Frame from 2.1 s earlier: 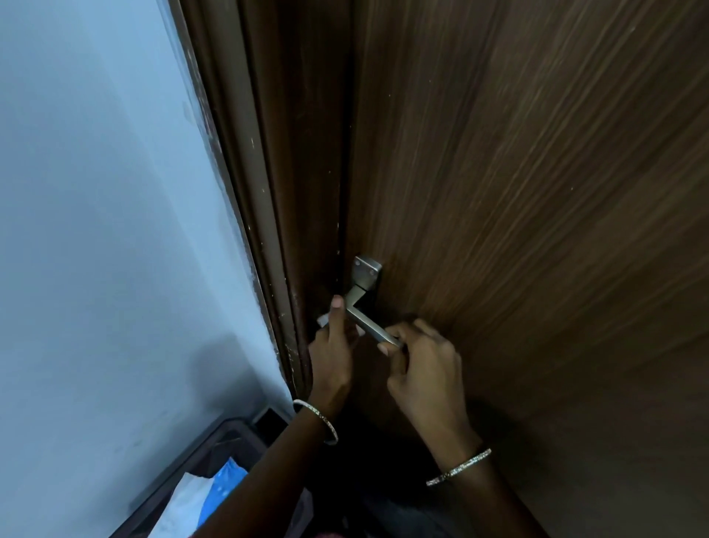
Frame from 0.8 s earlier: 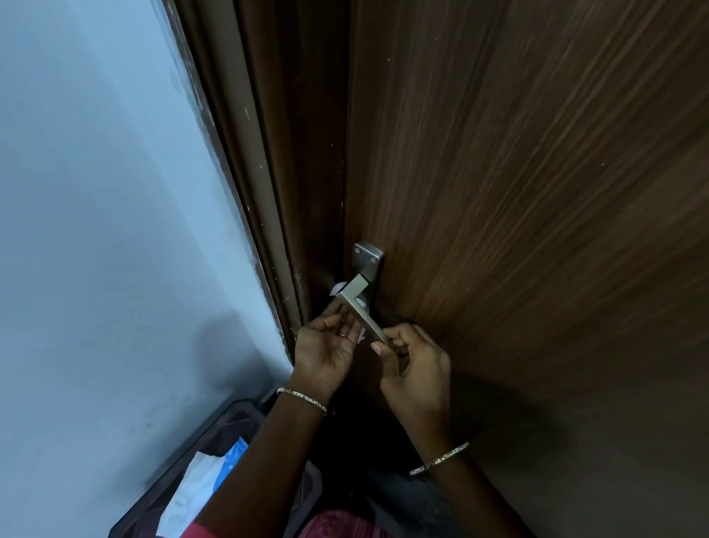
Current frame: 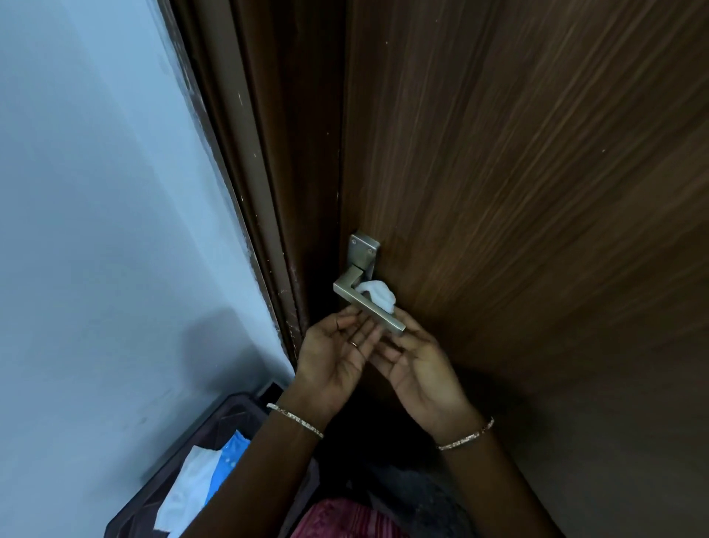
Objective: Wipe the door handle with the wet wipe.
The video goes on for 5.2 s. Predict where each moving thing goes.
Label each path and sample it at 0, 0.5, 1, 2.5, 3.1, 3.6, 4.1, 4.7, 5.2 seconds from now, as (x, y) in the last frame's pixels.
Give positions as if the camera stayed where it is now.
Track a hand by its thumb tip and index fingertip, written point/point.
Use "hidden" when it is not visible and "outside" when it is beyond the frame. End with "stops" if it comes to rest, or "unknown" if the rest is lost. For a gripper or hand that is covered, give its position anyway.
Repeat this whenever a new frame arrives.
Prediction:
white wet wipe: (378, 295) (387, 313) (356, 313) (368, 316) (385, 335) (384, 258) (370, 289) (359, 293) (343, 283)
left hand: (360, 322)/(368, 309) (327, 321)/(350, 314) (329, 309)/(338, 289) (318, 322)/(323, 311) (323, 320)/(327, 309) (317, 314)/(335, 278) (317, 319)/(336, 277) (334, 299)/(343, 274) (331, 301)/(342, 275)
right hand: (387, 329)/(374, 305) (408, 324)/(403, 319) (383, 324)/(375, 308) (390, 330)/(380, 305) (397, 330)/(393, 313) (413, 262)/(402, 253) (384, 291)/(378, 278) (399, 283)/(378, 283) (361, 289)/(347, 280)

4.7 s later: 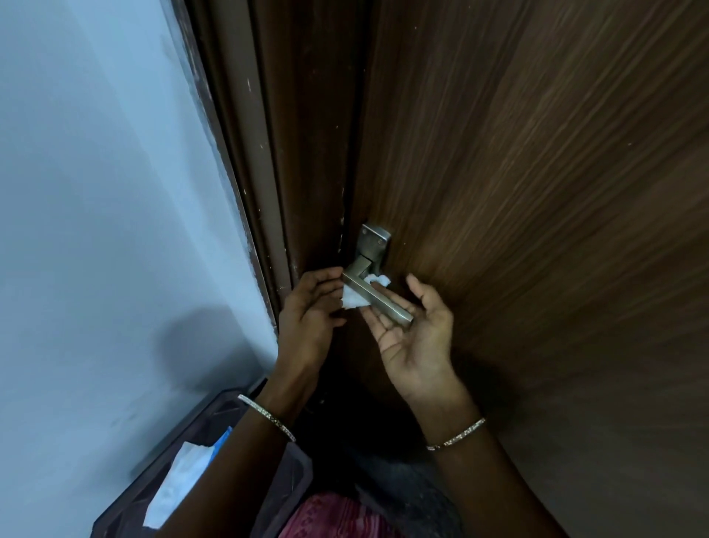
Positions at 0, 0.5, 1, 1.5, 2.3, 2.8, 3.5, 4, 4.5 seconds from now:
white wet wipe: (361, 292) (345, 281) (387, 288) (349, 217) (405, 312) (400, 333) (404, 297) (368, 208) (402, 280)
metal lever door handle: (374, 296) (374, 296) (374, 296) (374, 296) (372, 292) (373, 302) (377, 306) (356, 274) (381, 299)
left hand: (335, 297)/(345, 272) (333, 299)/(344, 273) (338, 294)/(343, 273) (351, 288)/(344, 281) (366, 282)/(365, 280) (368, 285)/(360, 285) (367, 282)/(358, 285) (364, 279)/(363, 279) (371, 277)/(360, 275)
right hand: (403, 283)/(380, 281) (363, 288)/(349, 278) (392, 293)/(395, 284) (355, 252)/(354, 226) (436, 331)/(422, 317) (406, 328)/(417, 331) (412, 294)/(417, 270) (368, 249)/(364, 226) (413, 292)/(406, 267)

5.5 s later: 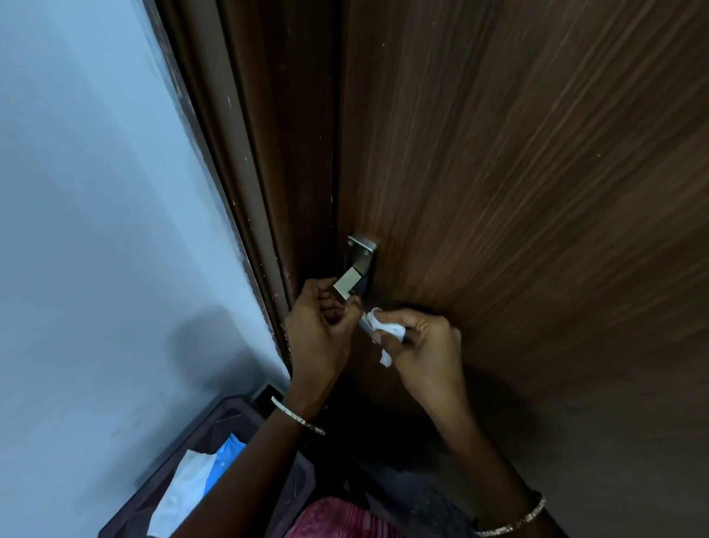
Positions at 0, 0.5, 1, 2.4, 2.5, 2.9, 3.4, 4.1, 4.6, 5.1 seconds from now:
white wet wipe: (384, 331) (365, 303) (375, 313) (344, 293) (358, 307) (390, 343) (332, 292) (396, 322) (340, 311) (354, 323)
metal lever door handle: (360, 315) (349, 298) (342, 299) stops
left hand: (355, 297)/(342, 283) (331, 292)/(343, 296) (314, 312)/(327, 300) (319, 329)/(331, 316) (320, 328)/(332, 315) (323, 329)/(334, 314) (321, 333)/(330, 320) (329, 319)/(341, 316) (322, 331)/(336, 325) (317, 331)/(330, 323)
right hand: (377, 333)/(375, 311) (363, 311)/(356, 290) (376, 338)/(364, 319) (357, 330)/(342, 299) (374, 335)/(359, 309) (394, 345)/(384, 333) (341, 311)/(332, 297) (402, 336)/(391, 318) (358, 334)/(350, 302) (377, 343)/(360, 316)

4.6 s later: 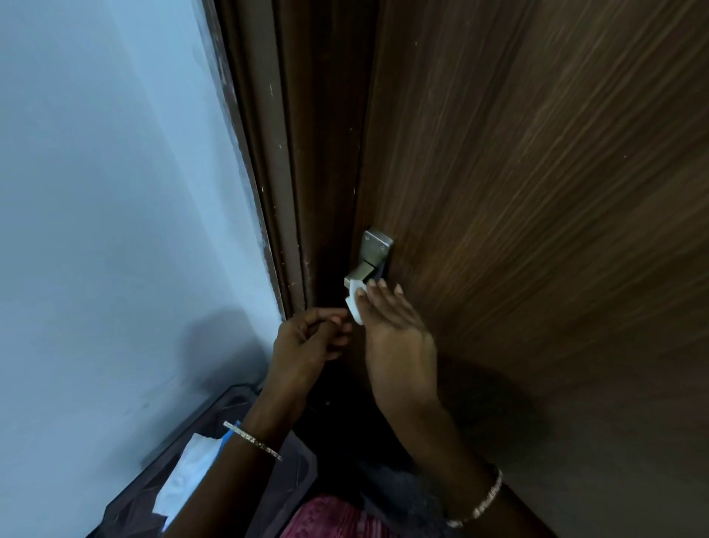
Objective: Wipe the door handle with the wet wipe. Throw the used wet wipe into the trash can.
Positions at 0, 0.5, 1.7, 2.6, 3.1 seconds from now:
white wet wipe: (356, 301) (369, 312) outside outside outside
left hand: (336, 320)/(351, 315) (332, 320)/(345, 312) outside outside outside
right hand: (372, 324)/(366, 293) (391, 333)/(376, 306) outside outside outside

